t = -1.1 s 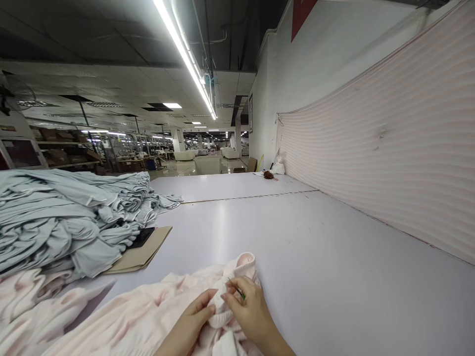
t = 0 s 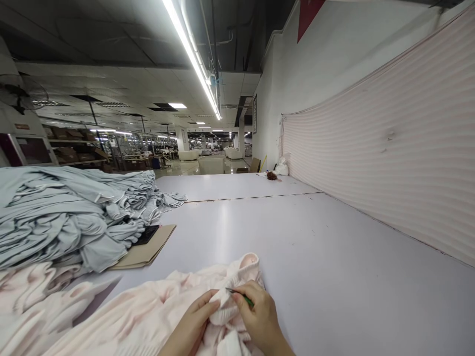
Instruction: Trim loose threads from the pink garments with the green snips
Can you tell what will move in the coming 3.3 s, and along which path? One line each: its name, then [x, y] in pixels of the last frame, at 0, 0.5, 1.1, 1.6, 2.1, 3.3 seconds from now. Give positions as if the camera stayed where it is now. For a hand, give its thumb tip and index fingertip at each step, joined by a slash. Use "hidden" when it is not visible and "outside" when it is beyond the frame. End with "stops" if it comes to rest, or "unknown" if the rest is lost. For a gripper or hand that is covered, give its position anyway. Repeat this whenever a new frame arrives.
green thread snips: [242, 296] [240, 293] [248, 297] [231, 299] [232, 299] [250, 300]
left hand: [224, 299]/[224, 292] [229, 302]/[232, 300] [212, 294]/[212, 292] [219, 299]/[218, 292] [225, 306]/[226, 296] [185, 275]/[200, 265]
right hand: [235, 298]/[228, 295] [231, 298]/[229, 282] [249, 300]/[240, 297] [226, 303]/[217, 291] [228, 302]/[217, 295] [239, 297]/[240, 290]

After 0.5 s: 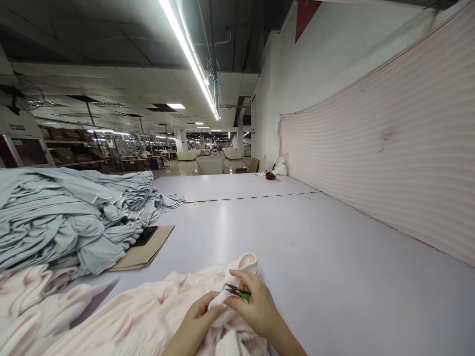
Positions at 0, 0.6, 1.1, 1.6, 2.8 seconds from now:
green thread snips: [239, 293] [246, 297] [230, 299] [231, 299] [248, 300]
left hand: [228, 301]/[231, 300] [210, 294]/[210, 292] [218, 299]/[217, 292] [223, 306]/[224, 296] [184, 275]/[199, 265]
right hand: [229, 298]/[227, 282] [247, 300]/[239, 297] [225, 303]/[215, 291] [226, 302]/[215, 295] [238, 297]/[239, 289]

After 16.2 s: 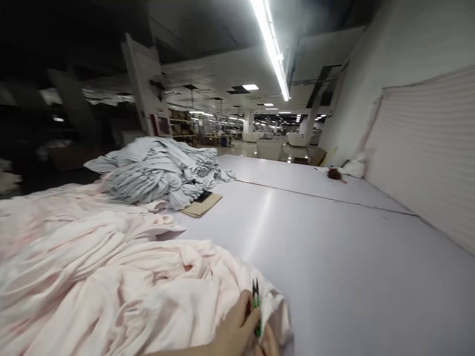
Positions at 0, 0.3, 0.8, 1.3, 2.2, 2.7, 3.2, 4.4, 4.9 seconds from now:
green thread snips: [257, 305] [259, 320] [261, 308] [262, 298] [247, 339] [248, 327] [272, 332] [273, 335] [264, 355]
pink garment with ribbed cuffs: [212, 302] [221, 312] [183, 300] [203, 320] [210, 316] [212, 318] [221, 319] [217, 319] [212, 321]
left hand: [262, 307]/[254, 314] [263, 326]/[256, 334] unknown

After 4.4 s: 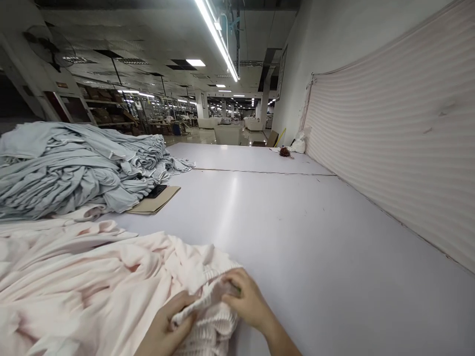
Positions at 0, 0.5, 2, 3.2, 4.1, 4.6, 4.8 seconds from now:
green thread snips: [233, 286] [225, 301] [239, 292] [249, 274] [223, 307] [233, 287] [227, 280]
pink garment with ribbed cuffs: [186, 299] [180, 302] [182, 293] [188, 297] [179, 299] [189, 284] [190, 278]
left hand: [200, 309]/[197, 299] [186, 295]/[190, 284] unknown
right hand: [231, 289]/[226, 283] [217, 308]/[211, 294] [235, 289]/[233, 285] [237, 274]/[236, 266] [216, 313]/[210, 302] [229, 289]/[225, 280] [223, 289]/[220, 276]

